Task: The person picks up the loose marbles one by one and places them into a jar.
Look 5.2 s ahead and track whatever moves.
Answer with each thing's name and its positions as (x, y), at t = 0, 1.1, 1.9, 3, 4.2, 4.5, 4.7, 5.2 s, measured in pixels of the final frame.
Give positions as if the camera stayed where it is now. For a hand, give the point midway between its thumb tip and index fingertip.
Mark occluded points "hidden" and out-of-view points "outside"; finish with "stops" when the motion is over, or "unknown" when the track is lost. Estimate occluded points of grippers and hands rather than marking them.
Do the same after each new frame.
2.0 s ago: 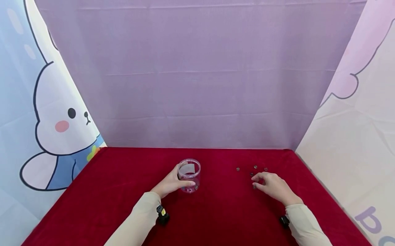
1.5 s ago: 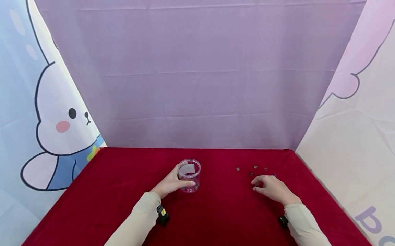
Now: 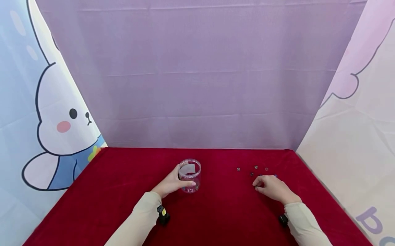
greenish glass marble: (256, 187) (250, 179) (237, 174) (214, 167) (197, 163) (196, 163) hidden hidden
right hand: (254, 189) (250, 181) (236, 176) (212, 169) (195, 165) stops

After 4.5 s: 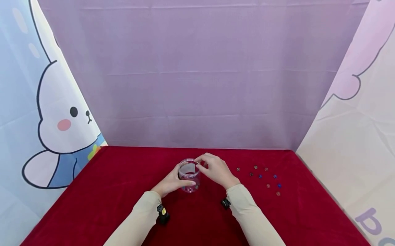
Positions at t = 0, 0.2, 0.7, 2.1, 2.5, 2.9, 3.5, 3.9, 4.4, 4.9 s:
right hand: (195, 165) (195, 165) (198, 165) (231, 174) (239, 175) (249, 177) (264, 181) (270, 185) (276, 191) (277, 194)

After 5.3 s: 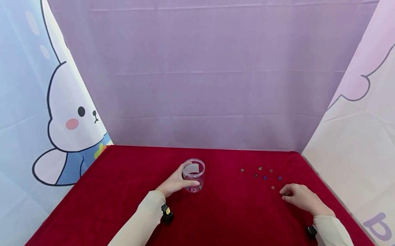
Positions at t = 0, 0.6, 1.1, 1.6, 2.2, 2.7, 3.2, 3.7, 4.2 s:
amber glass marble: (283, 195) (284, 195) (281, 192) (274, 187) (265, 182) (254, 176) (243, 171) (233, 169) (223, 167)
right hand: (281, 197) (283, 196) (279, 194) (272, 190) (263, 183) (253, 178) (242, 174) (231, 170) (220, 169)

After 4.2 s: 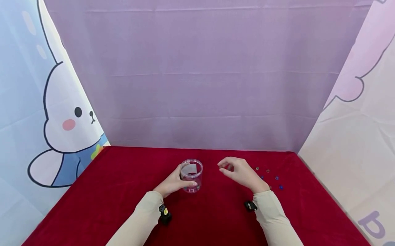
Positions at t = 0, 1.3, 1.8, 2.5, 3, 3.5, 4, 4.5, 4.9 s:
amber glass marble: (220, 167) (199, 169) (196, 170) hidden hidden hidden hidden hidden hidden
right hand: (218, 169) (197, 172) (194, 172) (196, 172) (200, 171) (207, 172) (218, 174) (230, 176) (239, 178)

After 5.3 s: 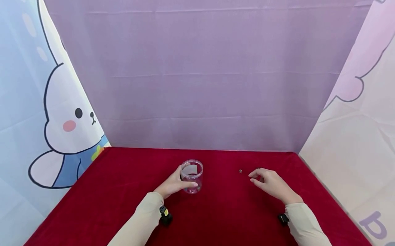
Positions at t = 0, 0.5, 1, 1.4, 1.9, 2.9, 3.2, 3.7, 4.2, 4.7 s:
orange glass marble: (271, 188) (271, 188) (271, 188) (271, 188) (271, 188) (270, 188) (270, 187) (270, 185) (268, 182) (263, 179)
right hand: (250, 180) (261, 182) (268, 184) (269, 188) (269, 191) (269, 189) (269, 189) (269, 188) (267, 185) (263, 182)

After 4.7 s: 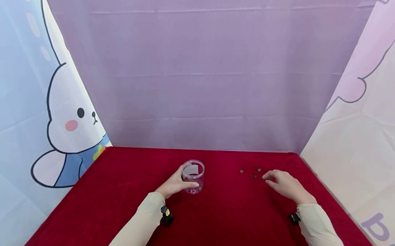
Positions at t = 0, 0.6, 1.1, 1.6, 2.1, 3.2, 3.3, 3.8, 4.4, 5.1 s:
orange glass marble: (265, 180) (260, 177) (251, 173) (240, 169) (227, 166) (206, 167) (205, 167) (199, 169) (197, 170) hidden
right hand: (265, 182) (259, 178) (250, 175) (238, 171) (226, 168) (204, 169) (202, 169) (197, 172) (195, 173) (202, 170)

